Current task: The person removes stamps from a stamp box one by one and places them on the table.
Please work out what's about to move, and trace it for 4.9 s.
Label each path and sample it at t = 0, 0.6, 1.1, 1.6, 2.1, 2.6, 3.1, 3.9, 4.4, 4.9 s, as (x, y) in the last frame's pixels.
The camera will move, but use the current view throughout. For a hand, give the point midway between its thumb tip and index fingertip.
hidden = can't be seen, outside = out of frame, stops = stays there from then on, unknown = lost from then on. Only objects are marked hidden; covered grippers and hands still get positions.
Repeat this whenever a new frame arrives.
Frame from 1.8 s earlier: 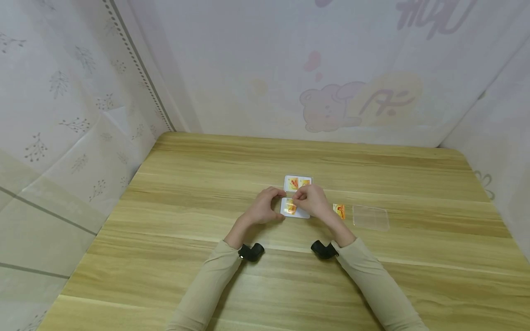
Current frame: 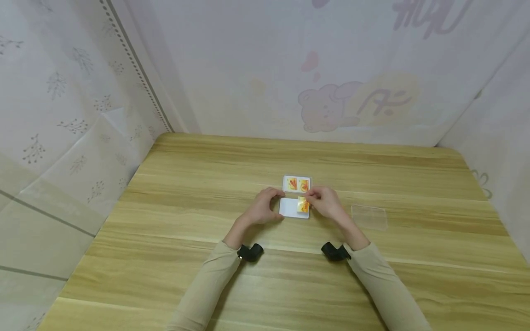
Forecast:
yellow and orange stamp: (303, 205) (311, 206) (316, 207) (320, 208) stops
right hand: (301, 200) (308, 200) (314, 201) (318, 203) (317, 206) (317, 205) (321, 198) (337, 200) (352, 203) (362, 206)

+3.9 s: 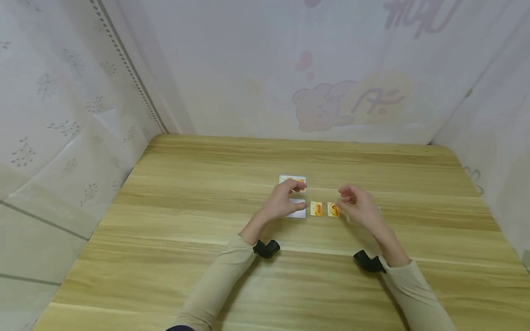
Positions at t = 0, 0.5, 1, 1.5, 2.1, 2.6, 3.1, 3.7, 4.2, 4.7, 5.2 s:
clear plastic lid: (365, 216) (365, 216) (365, 216) (365, 216) (364, 215) (364, 215) (364, 215) (363, 211) (357, 208) (345, 209) (333, 207)
left hand: (300, 197) (315, 200) (335, 206) (345, 211) (346, 211) (348, 212) (347, 212) (347, 209) (341, 206) (327, 206) (317, 206)
right hand: (333, 199) (347, 201) (357, 205) (363, 208) (368, 212) (369, 216) (370, 217) (370, 214) (364, 211) (351, 212) (341, 211)

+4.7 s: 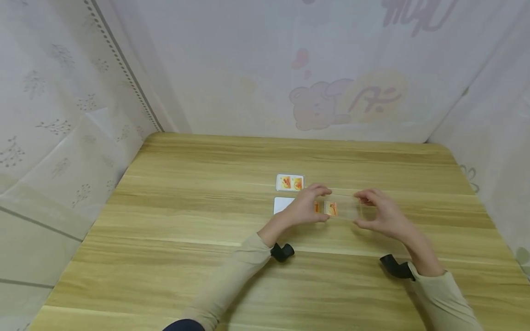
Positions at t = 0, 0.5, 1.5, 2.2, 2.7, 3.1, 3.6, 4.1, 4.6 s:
clear plastic lid: (343, 208) (331, 206) (313, 207) (296, 207) (289, 207) stops
left hand: (325, 205) (315, 205) (296, 205) (280, 207) (272, 207) stops
right hand: (349, 211) (338, 210) (319, 208) (303, 209) (294, 209) stops

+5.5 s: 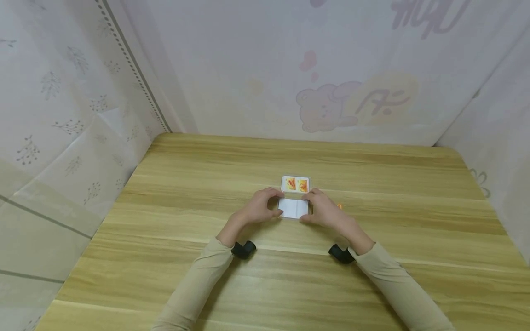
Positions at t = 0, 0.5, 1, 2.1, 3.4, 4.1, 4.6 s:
left hand: (277, 205) (272, 192) (274, 182) stops
right hand: (295, 211) (299, 194) (300, 185) (296, 186) (295, 186) (302, 184) (311, 184)

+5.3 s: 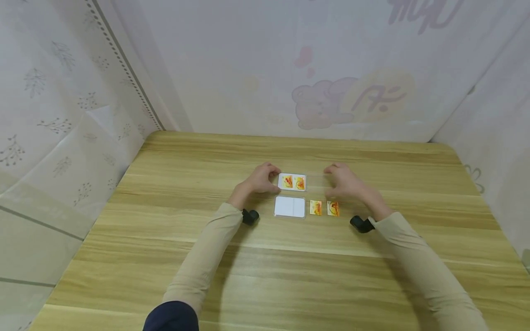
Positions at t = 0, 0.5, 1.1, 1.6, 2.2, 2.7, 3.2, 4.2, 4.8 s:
clear plastic lid: (316, 182) (327, 183) (337, 185) (345, 187) (355, 189) stops
right hand: (321, 182) (332, 183) (341, 184) (349, 186) (358, 188) (359, 191) (358, 190) (342, 181) (327, 177)

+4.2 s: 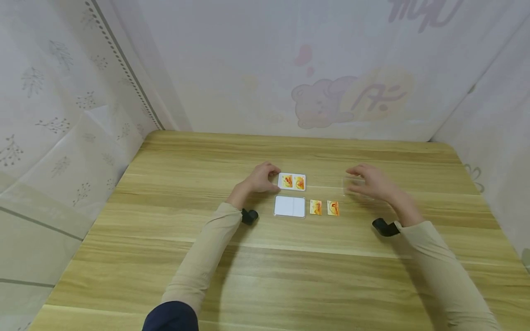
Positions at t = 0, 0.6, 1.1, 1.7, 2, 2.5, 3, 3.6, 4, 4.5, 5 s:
right hand: (342, 180) (327, 176) (316, 176) (302, 176) (296, 177) (292, 179) (293, 181) (293, 182) (293, 181) (295, 177) (298, 175)

